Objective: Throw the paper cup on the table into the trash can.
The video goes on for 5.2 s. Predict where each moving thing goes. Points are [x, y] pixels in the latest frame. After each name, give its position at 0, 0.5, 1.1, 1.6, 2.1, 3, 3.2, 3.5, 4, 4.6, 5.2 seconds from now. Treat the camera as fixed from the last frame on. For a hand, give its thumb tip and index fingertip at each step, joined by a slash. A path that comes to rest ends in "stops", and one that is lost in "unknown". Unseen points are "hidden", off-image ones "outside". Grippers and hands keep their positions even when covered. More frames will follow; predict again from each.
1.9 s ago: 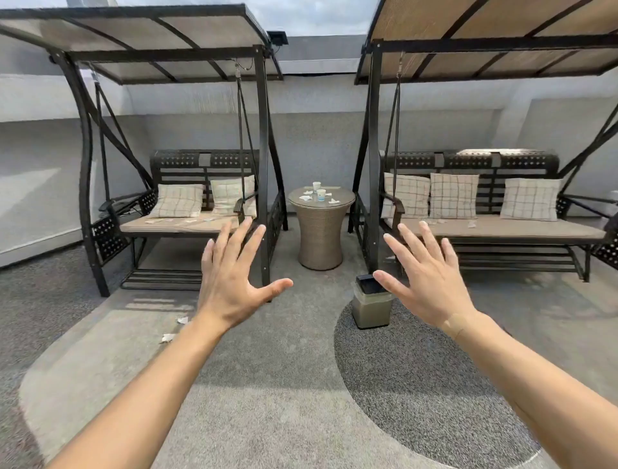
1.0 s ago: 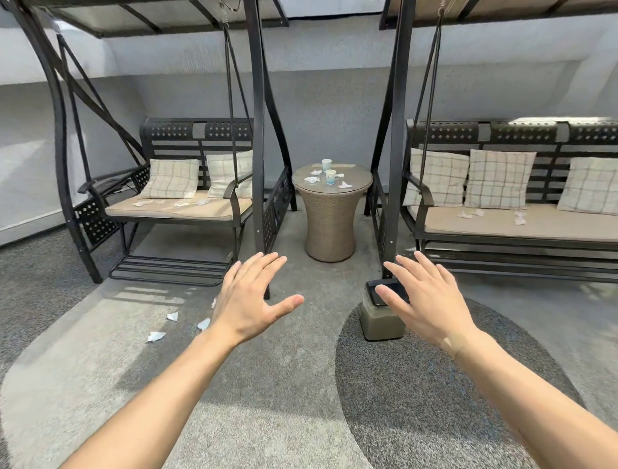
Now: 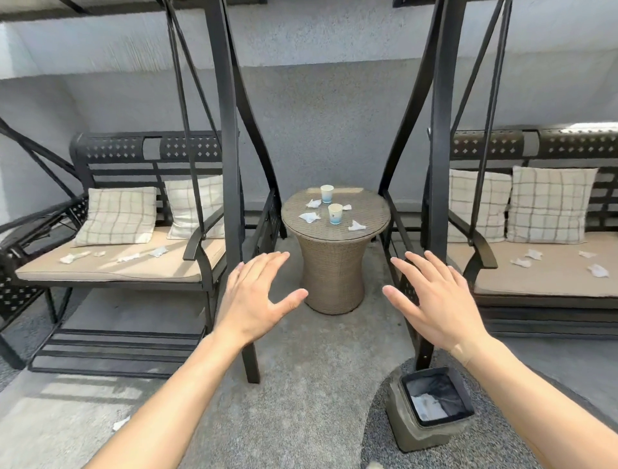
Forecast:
blue and white paper cup: [326, 193] [326, 193] [326, 193] [326, 193] [326, 193] [331, 192] [331, 193] [341, 185] [374, 190] [438, 245] [478, 300]
blue and white paper cup: [335, 214] [335, 214] [335, 214] [335, 214] [335, 214] [336, 208] [344, 201] [362, 187] [389, 201] [452, 265] [493, 336]
left hand: [306, 284]/[290, 248] [337, 192]/[323, 177] [320, 163]/[313, 155] [316, 165]/[311, 162] [326, 180]/[319, 173] [332, 194]/[327, 185] [334, 193]/[328, 186] [344, 184]/[340, 176] [371, 193]/[378, 182] [431, 246]/[455, 235] [469, 299]/[495, 288]
right hand: [390, 282]/[396, 253] [382, 194]/[384, 183] [349, 170]/[356, 159] [336, 175]/[344, 167] [334, 193]/[341, 184] [335, 207]/[336, 198] [342, 201]/[344, 191] [358, 187]/[364, 177] [381, 201]/[396, 192] [439, 259]/[475, 258] [475, 327]/[521, 332]

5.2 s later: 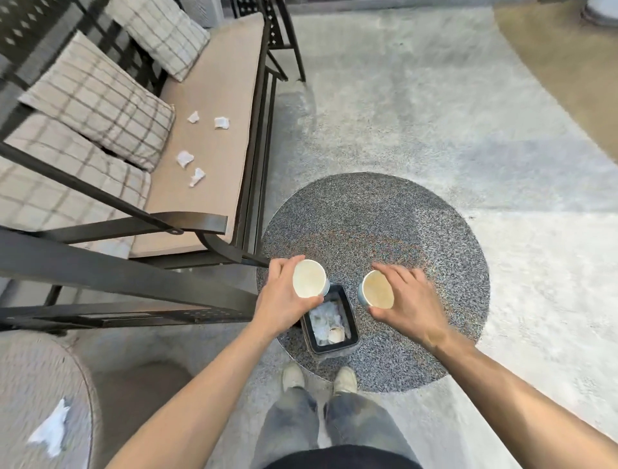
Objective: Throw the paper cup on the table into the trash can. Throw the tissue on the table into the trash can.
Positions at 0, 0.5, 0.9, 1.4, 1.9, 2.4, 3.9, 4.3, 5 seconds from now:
blue and white paper cup: [311, 279] [312, 285] [317, 308] [327, 311] [319, 314] [319, 314] hidden hidden hidden
blue and white paper cup: [376, 290] [356, 294] [339, 315] [334, 324] [330, 316] [330, 316] hidden hidden hidden
left hand: [325, 300]/[305, 257] [318, 299]/[306, 268] [319, 317]/[310, 292] [325, 320]/[324, 296] [318, 317]/[317, 294] [310, 279]/[300, 252] outside outside outside
right hand: [367, 309]/[376, 260] [349, 308]/[360, 275] [337, 329]/[344, 303] [333, 336]/[336, 313] [334, 326]/[338, 305] [321, 279]/[331, 250] outside outside outside

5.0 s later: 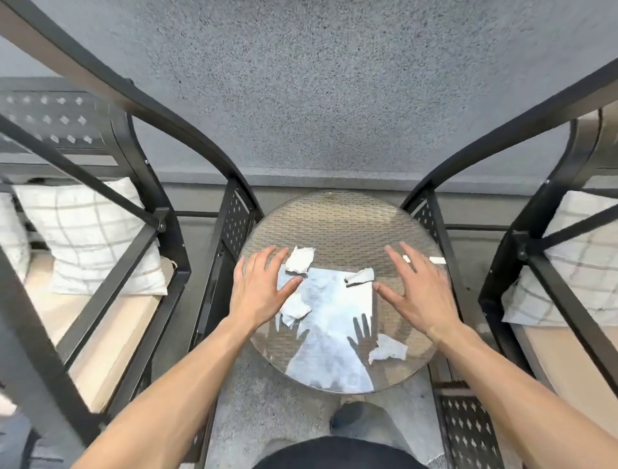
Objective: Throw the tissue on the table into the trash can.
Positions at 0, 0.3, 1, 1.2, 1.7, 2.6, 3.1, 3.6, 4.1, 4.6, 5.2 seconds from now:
crumpled white tissue: [300, 259] [300, 259] [307, 264] [306, 267] [297, 277] [298, 304] [288, 293] [298, 279] [415, 336] outside outside
crumpled white tissue: [360, 277] [360, 277] [355, 277] [354, 279] [373, 297] [384, 342] [368, 323] [371, 297] [487, 407] outside outside
crumpled white tissue: [295, 308] [295, 308] [295, 308] [295, 308] [295, 308] [300, 314] [292, 301] [300, 289] [419, 352] outside outside
crumpled white tissue: [388, 349] [388, 349] [388, 349] [388, 349] [388, 349] [376, 350] [359, 329] [360, 300] [477, 395] outside outside
left hand: [299, 276]/[284, 249] [298, 270]/[287, 248] [304, 270]/[310, 253] [298, 271]/[306, 262] [294, 276]/[300, 275] [289, 310]/[295, 310] [287, 299]/[290, 290] [300, 286]/[308, 283] [408, 342]/[423, 344] outside outside
right hand: [377, 282]/[390, 247] [380, 270]/[383, 245] [357, 280]/[355, 266] [361, 280]/[358, 273] [377, 299]/[376, 296] [385, 354]/[382, 351] [368, 330]/[365, 328] [371, 304]/[368, 300] [487, 412]/[491, 401] outside outside

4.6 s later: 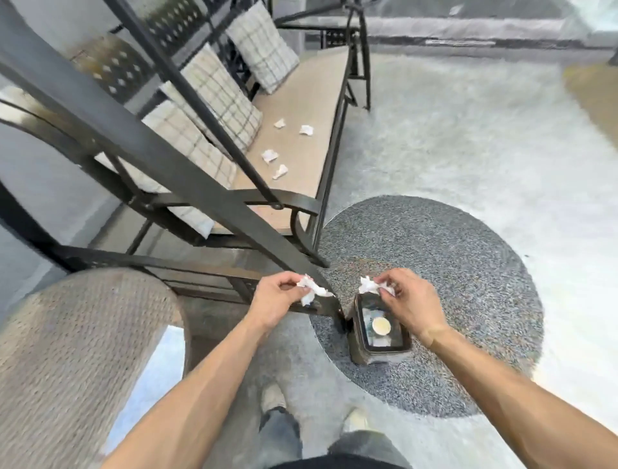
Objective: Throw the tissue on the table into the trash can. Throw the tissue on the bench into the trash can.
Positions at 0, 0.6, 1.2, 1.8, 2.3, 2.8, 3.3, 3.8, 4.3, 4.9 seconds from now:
crumpled white tissue: [307, 284] [383, 263] [392, 273] [382, 303] [378, 314] [390, 296] hidden hidden hidden hidden
crumpled white tissue: [380, 287] [456, 291] [435, 299] [398, 324] [392, 332] hidden hidden hidden hidden hidden
crumpled white tissue: [316, 290] [389, 268] [396, 276] [385, 305] [380, 317] [389, 296] hidden hidden hidden hidden
crumpled white tissue: [369, 285] [446, 286] [430, 293] [395, 319] [389, 323] hidden hidden hidden hidden hidden
left hand: [313, 293]/[315, 284] [381, 269]/[387, 261] [387, 276]/[394, 269] [376, 305]/[381, 304] [375, 313]/[378, 310] [385, 295]/[388, 290] [433, 227]/[436, 214] [499, 183]/[508, 152] outside outside
right hand: [382, 291]/[380, 283] [450, 294]/[453, 285] [434, 302]/[436, 300] [401, 325]/[401, 324] [391, 332]/[393, 330] [411, 313]/[414, 308] [467, 242]/[482, 230] [560, 200]/[598, 178] outside outside

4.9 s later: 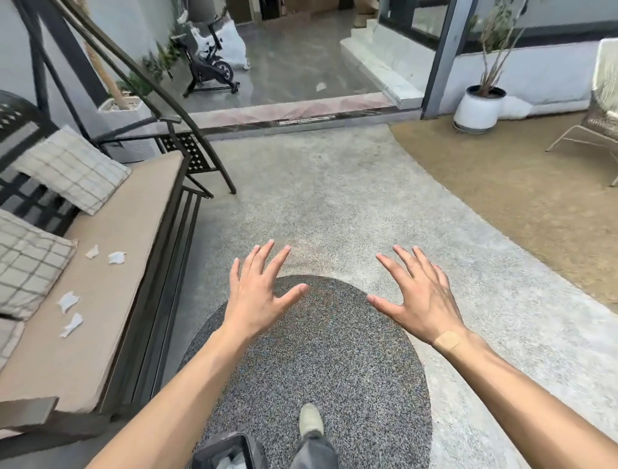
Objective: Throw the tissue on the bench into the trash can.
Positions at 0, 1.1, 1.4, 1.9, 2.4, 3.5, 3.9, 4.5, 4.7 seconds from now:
crumpled white tissue: [71, 325] [71, 325] [71, 325] [71, 325] [71, 325] [78, 322] [70, 310] [80, 298] [77, 298]
crumpled white tissue: [117, 257] [117, 257] [117, 257] [117, 257] [117, 257] [121, 261] [106, 255] [100, 252] [96, 253]
left hand: [306, 284]/[288, 244] [186, 169]/[163, 161] [153, 167]/[125, 165] [74, 211]/[38, 217] [35, 251]/[7, 263] [81, 317]/[73, 326] [66, 310]/[66, 310] [78, 295]/[68, 299] [77, 300]/[72, 299]
right hand: [370, 297]/[381, 253] [221, 156]/[215, 136] [185, 148]/[174, 134] [110, 183]/[91, 176] [72, 216]/[59, 213] [121, 262]/[117, 265] [104, 256]/[104, 255] [99, 254]/[96, 253] [97, 254]/[94, 253]

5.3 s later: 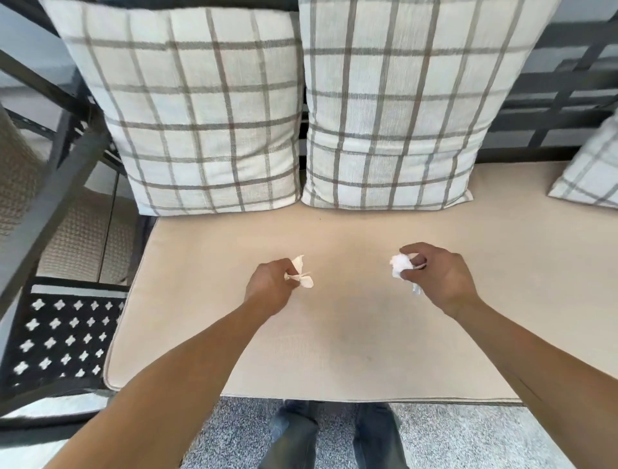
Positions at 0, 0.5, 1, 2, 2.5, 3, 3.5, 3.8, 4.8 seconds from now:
crumpled white tissue: [302, 280] [174, 169] hidden hidden hidden hidden outside outside outside
crumpled white tissue: [408, 272] [384, 143] hidden hidden hidden hidden outside outside outside
crumpled white tissue: [297, 266] [199, 169] hidden hidden hidden hidden outside outside outside
crumpled white tissue: [401, 263] [369, 146] hidden hidden hidden outside outside outside outside
left hand: [294, 278]/[294, 277] [187, 174]/[170, 167] unknown
right hand: [403, 271]/[399, 253] [372, 153]/[354, 123] unknown

